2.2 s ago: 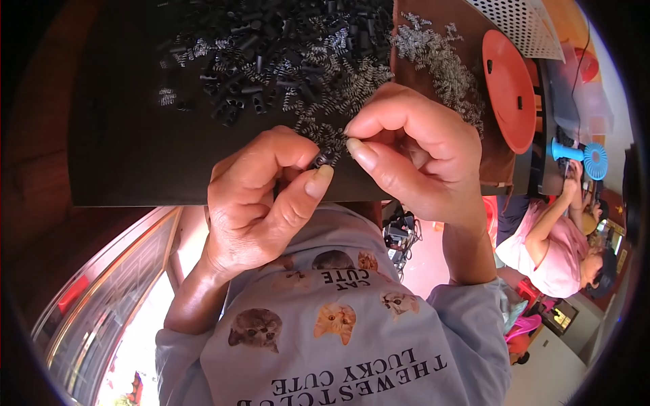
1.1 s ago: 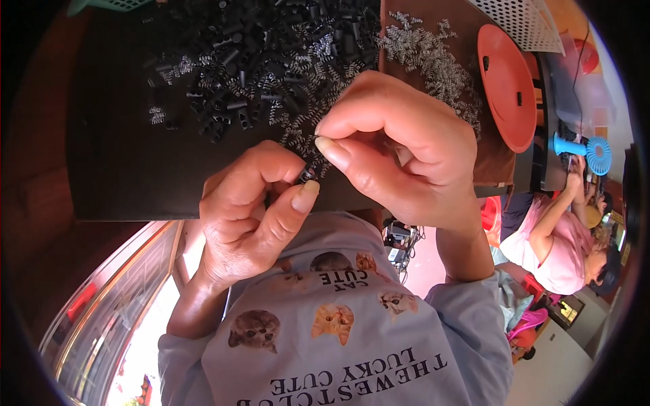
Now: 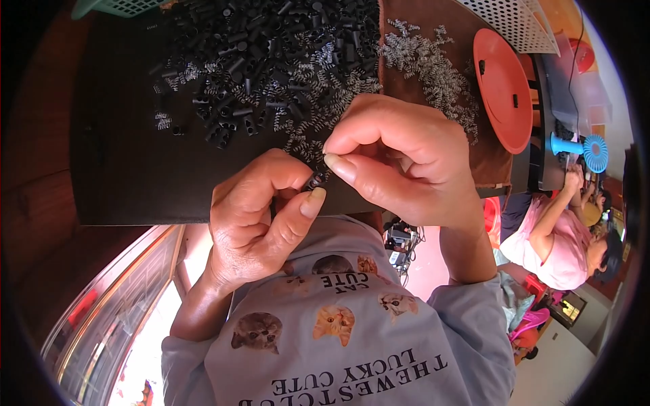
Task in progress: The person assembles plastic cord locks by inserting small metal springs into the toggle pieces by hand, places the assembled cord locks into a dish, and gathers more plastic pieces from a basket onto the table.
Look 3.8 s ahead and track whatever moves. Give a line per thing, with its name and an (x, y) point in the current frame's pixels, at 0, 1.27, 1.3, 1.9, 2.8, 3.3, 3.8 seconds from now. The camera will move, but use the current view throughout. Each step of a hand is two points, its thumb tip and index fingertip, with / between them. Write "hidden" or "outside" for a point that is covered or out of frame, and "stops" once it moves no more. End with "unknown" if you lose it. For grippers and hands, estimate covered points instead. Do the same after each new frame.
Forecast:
black cord lock barrel: (315, 182) (315, 179) (315, 179) (321, 182) (294, 178) (290, 183) (296, 178)
small metal spring: (324, 154) (327, 162) (328, 160) (326, 166) (310, 178) (304, 184) (312, 178)
left hand: (318, 195)/(306, 188) (316, 193)/(310, 183) (316, 193)/(311, 183) (322, 196)/(314, 184) (270, 175)/(293, 171) (259, 172)/(293, 170) (266, 171)/(296, 166)
right hand: (344, 162)/(344, 159) (344, 169)/(337, 155) (344, 167)/(337, 154) (344, 173)/(337, 159) (315, 192)/(315, 174) (321, 193)/(312, 182) (327, 184)/(320, 173)

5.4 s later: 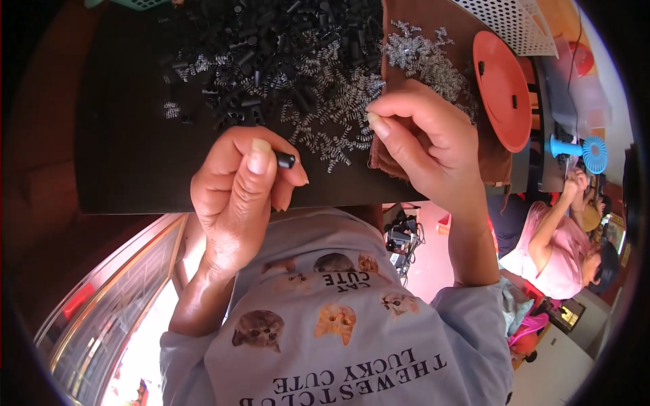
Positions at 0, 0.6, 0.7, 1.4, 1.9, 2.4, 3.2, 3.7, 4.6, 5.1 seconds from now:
black cord lock barrel: (284, 160) (302, 170) (305, 172) (319, 179) (315, 180) (260, 144) (250, 128) (262, 130) (280, 154) (279, 158)
black cord lock plunger: hidden hidden hidden hidden hidden (299, 89) (314, 121) (289, 134) (293, 156) (291, 155)
left hand: (255, 144)/(286, 153) (285, 154)/(300, 165) (288, 155)/(303, 166) (308, 170)/(309, 174) (303, 171)/(306, 177) (226, 124)/(267, 140) (214, 116)/(259, 122) (227, 123)/(261, 124) (251, 142)/(280, 142) (254, 143)/(282, 146)
right hand: (381, 123)/(379, 120) (316, 70)/(307, 53) (303, 71)/(293, 53) (321, 46)/(314, 36) (306, 57)/(302, 51) (309, 95)/(310, 81) (326, 125)/(319, 109) (305, 138)/(299, 126) (306, 173)/(300, 162) (303, 179)/(294, 168)

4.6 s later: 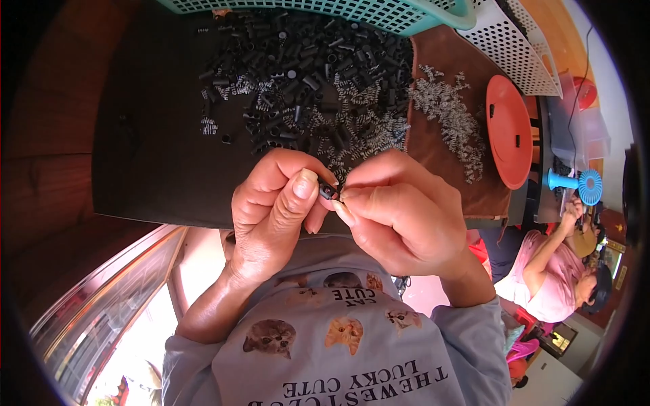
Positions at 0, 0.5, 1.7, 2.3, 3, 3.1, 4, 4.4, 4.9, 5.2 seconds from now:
black cord lock barrel: (326, 190) (323, 192) (338, 198) (339, 209) (366, 269) (373, 274) (522, 110) hidden hidden hidden
black cord lock plunger: (338, 193) (336, 192) (346, 203) (346, 225) (362, 275) (369, 280) hidden hidden hidden hidden
left hand: (303, 177)/(324, 178) (306, 178)/(325, 181) (319, 187)/(333, 186) (316, 192)/(335, 198) (358, 237)/(360, 251) (362, 255)/(364, 262) (316, 148)/(316, 170) unknown
right hand: (345, 208)/(347, 200) (342, 213)/(342, 205) (353, 215)/(356, 210) (335, 241)/(338, 167) (346, 266)/(364, 244) (349, 267)/(373, 245) (511, 114)/(511, 102) outside outside outside

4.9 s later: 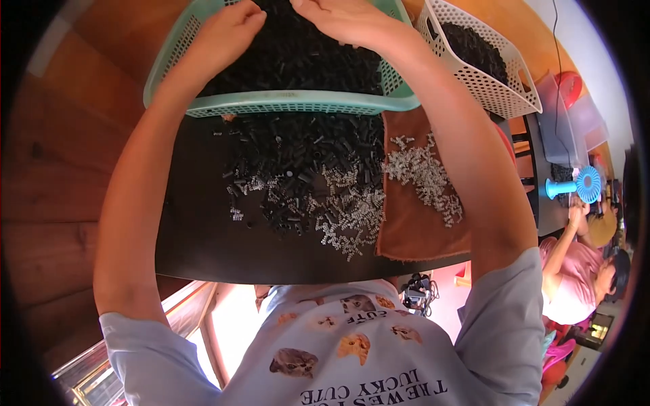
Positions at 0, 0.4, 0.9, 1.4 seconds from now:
handful of black plastic pieces: (279, 32) (281, 50) (268, 39) (286, 59)
left hand: (263, 16)/(254, 22) (270, 27)/(254, 31) outside outside
right hand: (293, 1)/(318, 12) (262, 17)/(284, 24) outside outside

